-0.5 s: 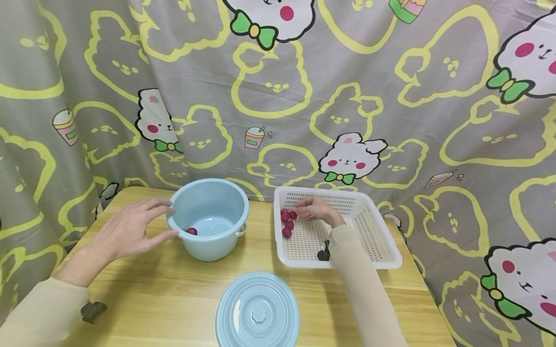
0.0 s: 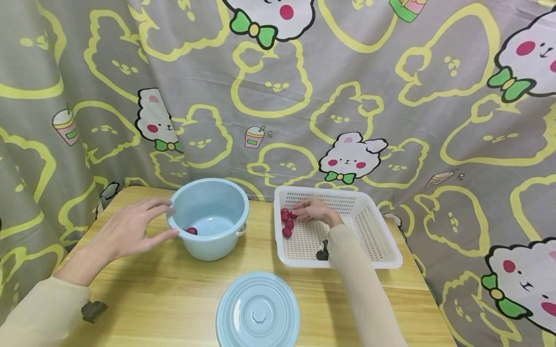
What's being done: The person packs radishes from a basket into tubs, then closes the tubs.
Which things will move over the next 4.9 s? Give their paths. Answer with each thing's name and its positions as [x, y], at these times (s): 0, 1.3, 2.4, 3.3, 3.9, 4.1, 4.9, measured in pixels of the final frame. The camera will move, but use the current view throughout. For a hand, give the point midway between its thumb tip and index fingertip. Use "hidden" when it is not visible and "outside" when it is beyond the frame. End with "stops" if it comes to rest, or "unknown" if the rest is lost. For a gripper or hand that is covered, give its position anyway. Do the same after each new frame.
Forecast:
small red radish: [294, 215] [296, 216] [298, 198] [287, 192] [270, 191] [263, 189] [234, 192]
right hand: [294, 213] [295, 217] [298, 200] [286, 193] [269, 191] [263, 191] [233, 194]

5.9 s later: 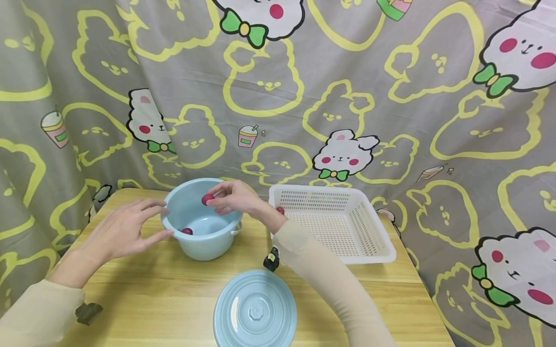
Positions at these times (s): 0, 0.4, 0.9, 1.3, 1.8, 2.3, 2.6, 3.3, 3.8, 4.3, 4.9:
small red radish: [208, 200] [202, 206] [218, 223] stops
right hand: [206, 201] [200, 208] [204, 205] [216, 197] [233, 194] [252, 191] [261, 189] [280, 183] [285, 185] [285, 191] [283, 201]

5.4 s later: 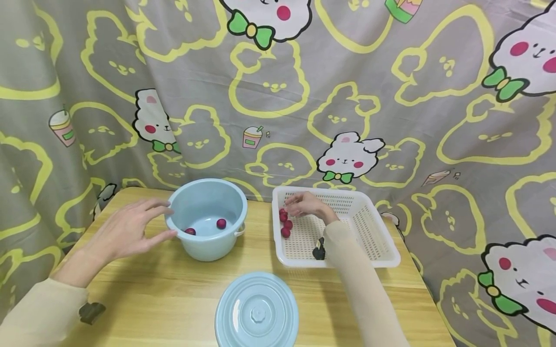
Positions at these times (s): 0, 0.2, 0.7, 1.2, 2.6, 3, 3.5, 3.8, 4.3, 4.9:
small red radish: [283, 218] [283, 218] [283, 218] [284, 217] [293, 204] [291, 201] [287, 201] [281, 200] [268, 199] [250, 195]
right hand: [286, 209] [285, 212] [284, 215] [282, 219] [293, 205] [291, 201] [286, 201] [281, 201] [268, 198] [250, 193]

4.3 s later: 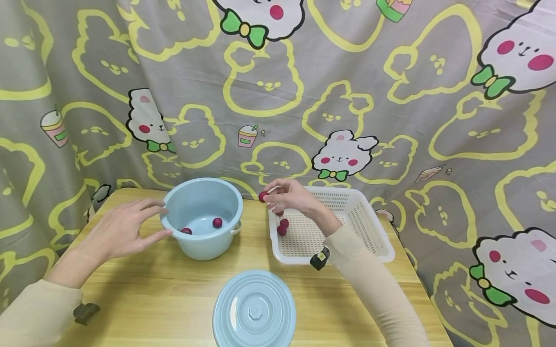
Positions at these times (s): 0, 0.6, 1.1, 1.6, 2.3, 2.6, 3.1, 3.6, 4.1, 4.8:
small red radish: [263, 197] [245, 193] [227, 194] [215, 198] [208, 202] [206, 205] [208, 219] stops
right hand: [264, 197] [245, 192] [227, 193] [215, 197] [206, 202] [205, 204] [207, 203] [219, 195] [237, 191] [264, 189]

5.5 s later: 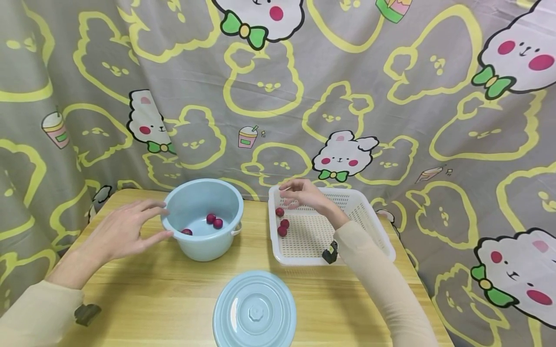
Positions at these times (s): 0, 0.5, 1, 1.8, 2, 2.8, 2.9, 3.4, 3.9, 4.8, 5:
small red radish: [284, 224] [284, 224] [284, 224] [284, 224] [284, 224] [284, 224] [284, 224] [284, 223] [284, 222] [291, 208] [293, 204]
right hand: [280, 193] [283, 193] [287, 196] [287, 208] [287, 211] [285, 220] [284, 221] [283, 224] [283, 225] [291, 210] [293, 205]

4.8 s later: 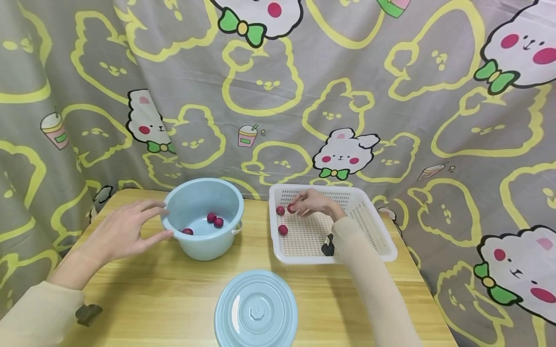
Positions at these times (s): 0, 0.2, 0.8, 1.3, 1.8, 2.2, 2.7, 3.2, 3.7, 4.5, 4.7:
small red radish: [292, 207] [293, 203] [288, 196] [280, 194] [263, 192] [247, 194] [223, 199] [208, 204] [201, 208] [214, 231] [214, 231]
right hand: [292, 209] [293, 204] [289, 197] [280, 194] [263, 193] [246, 193] [223, 199] [208, 204] [200, 209] [208, 202] [216, 200]

